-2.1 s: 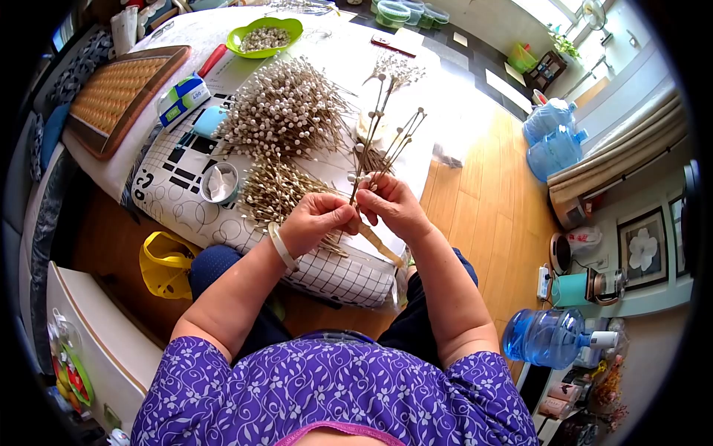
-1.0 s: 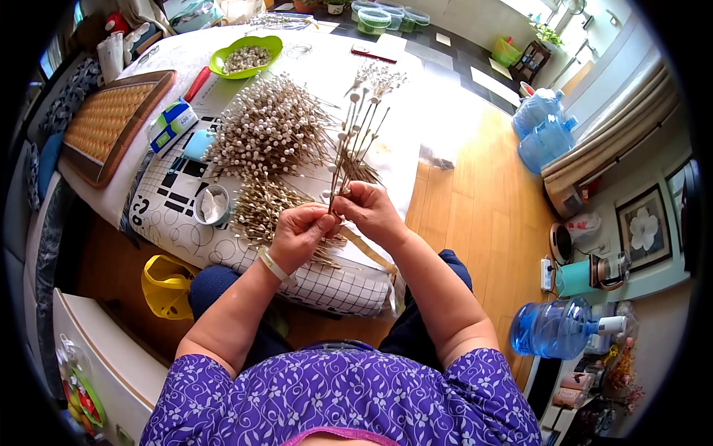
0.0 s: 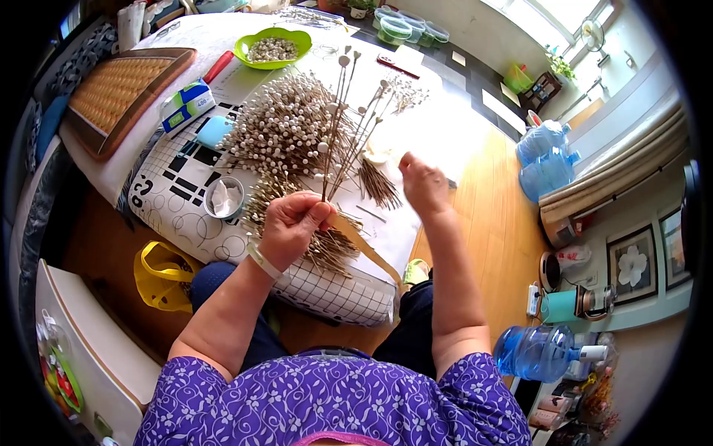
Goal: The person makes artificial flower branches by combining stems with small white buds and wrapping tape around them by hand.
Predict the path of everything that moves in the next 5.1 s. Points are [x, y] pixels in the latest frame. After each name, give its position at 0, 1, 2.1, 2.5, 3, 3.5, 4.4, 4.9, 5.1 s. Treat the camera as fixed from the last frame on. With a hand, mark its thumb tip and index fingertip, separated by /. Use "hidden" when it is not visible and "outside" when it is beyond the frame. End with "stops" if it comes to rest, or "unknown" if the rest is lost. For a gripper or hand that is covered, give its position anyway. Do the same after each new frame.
left hand: [327, 206]/[332, 214] [321, 195]/[328, 202] [321, 195]/[328, 205] [319, 195]/[325, 206] [320, 193]/[327, 204] [318, 191]/[325, 200] [324, 195]/[333, 203] stops
right hand: [403, 166]/[403, 166] [390, 139]/[387, 137] [399, 135]/[397, 136] [397, 136]/[392, 133] [392, 133]/[388, 133] [419, 160]/[420, 163] [372, 195]/[373, 197] [372, 199]/[372, 202] [377, 193]/[377, 196]

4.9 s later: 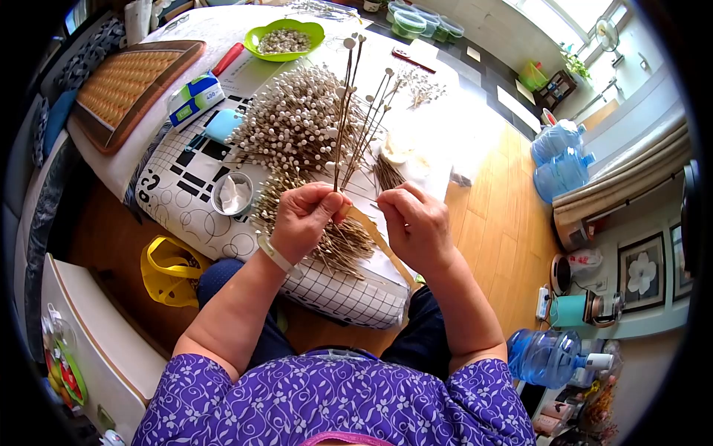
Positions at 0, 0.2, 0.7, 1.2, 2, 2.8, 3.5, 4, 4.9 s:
left hand: [341, 198]/[347, 205] [341, 196]/[350, 205] [344, 197]/[351, 207] [344, 197]/[351, 204] [340, 194]/[349, 206] [353, 219]/[359, 232] [368, 225]/[374, 235] [362, 216]/[369, 225] [365, 229]/[373, 227]
right hand: [388, 201]/[388, 205] [394, 194]/[394, 198] [393, 196]/[393, 199] [393, 201]/[394, 204] [451, 177]/[450, 177] [392, 186]/[379, 180] [414, 184]/[407, 185] [394, 193]/[390, 196] [381, 194]/[378, 195]

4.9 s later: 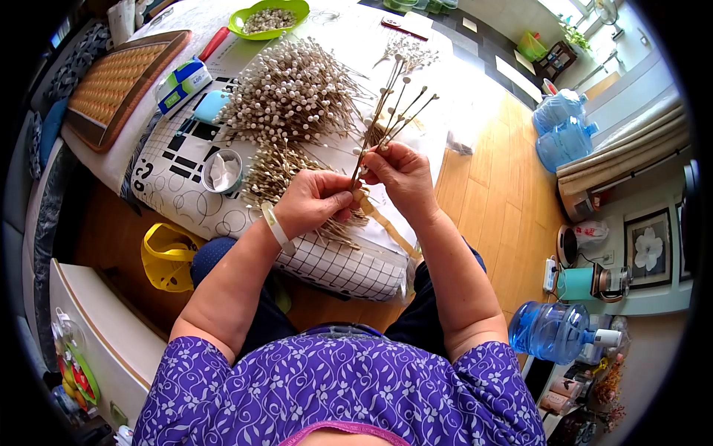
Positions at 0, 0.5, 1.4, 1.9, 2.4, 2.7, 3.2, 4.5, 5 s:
left hand: [353, 194]/[362, 192] [341, 193]/[354, 188] [343, 188]/[344, 187] [331, 177]/[336, 177] [333, 176]/[336, 177] [330, 173]/[335, 172] [332, 170]/[335, 171] [346, 181]/[347, 185] [341, 184]/[343, 192]
right hand: [368, 156]/[366, 157] [367, 159]/[365, 161] [371, 154]/[365, 158] [345, 183]/[341, 169] [348, 181]/[338, 165] [349, 168]/[348, 170] [350, 174]/[343, 170] [355, 169]/[354, 180] [349, 178]/[345, 179]

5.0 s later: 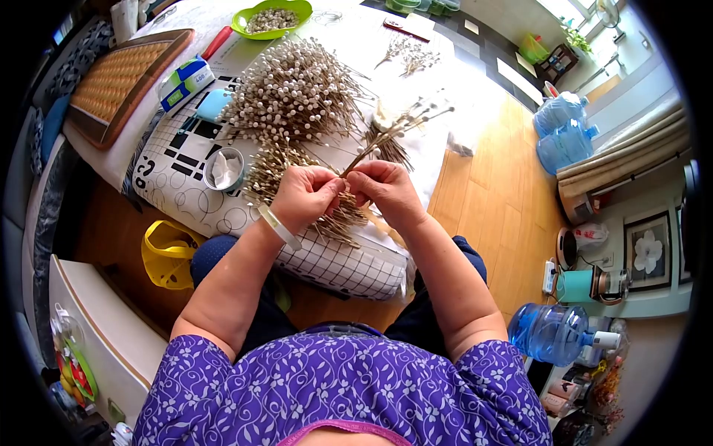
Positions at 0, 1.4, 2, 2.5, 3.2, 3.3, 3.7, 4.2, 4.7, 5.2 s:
left hand: [342, 182]/[344, 190] [345, 185]/[348, 194] [345, 183]/[348, 191] [350, 185]/[346, 193] [343, 174]/[346, 175] [344, 178]/[344, 178] [351, 176]/[348, 172] [348, 180]/[345, 180] stops
right hand: [349, 176]/[346, 178] [349, 176]/[348, 183] [354, 176]/[351, 181] [353, 176]/[351, 182] [346, 187]/[350, 191] [344, 187]/[350, 191] [341, 193]/[353, 197] [344, 191]/[355, 194] [367, 197]/[364, 193] [342, 192]/[350, 195]

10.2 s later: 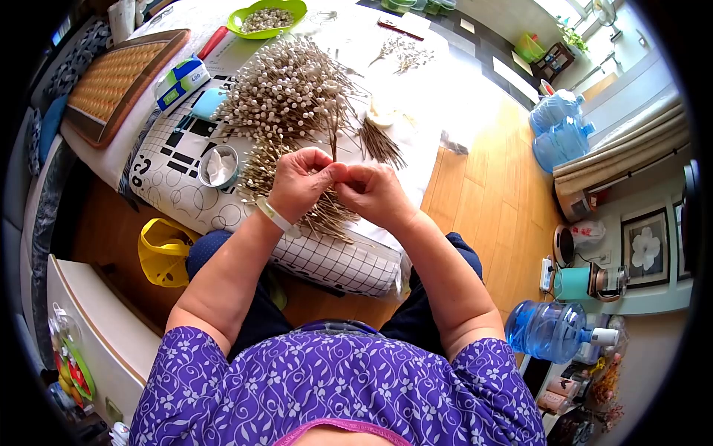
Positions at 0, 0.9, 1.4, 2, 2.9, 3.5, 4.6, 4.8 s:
left hand: [338, 170]/[340, 166] [342, 170]/[340, 170] [342, 166]/[340, 169] [343, 172]/[347, 173] [320, 146]/[321, 142] [310, 136]/[305, 139] [311, 135]/[309, 140] [311, 135]/[311, 140]
right hand: [341, 188]/[341, 187] [345, 184]/[346, 187] [360, 161]/[358, 168] [343, 160]/[339, 166] [419, 117]/[422, 117] [396, 91]/[391, 93] [349, 163]/[350, 166] [352, 163]/[352, 164]

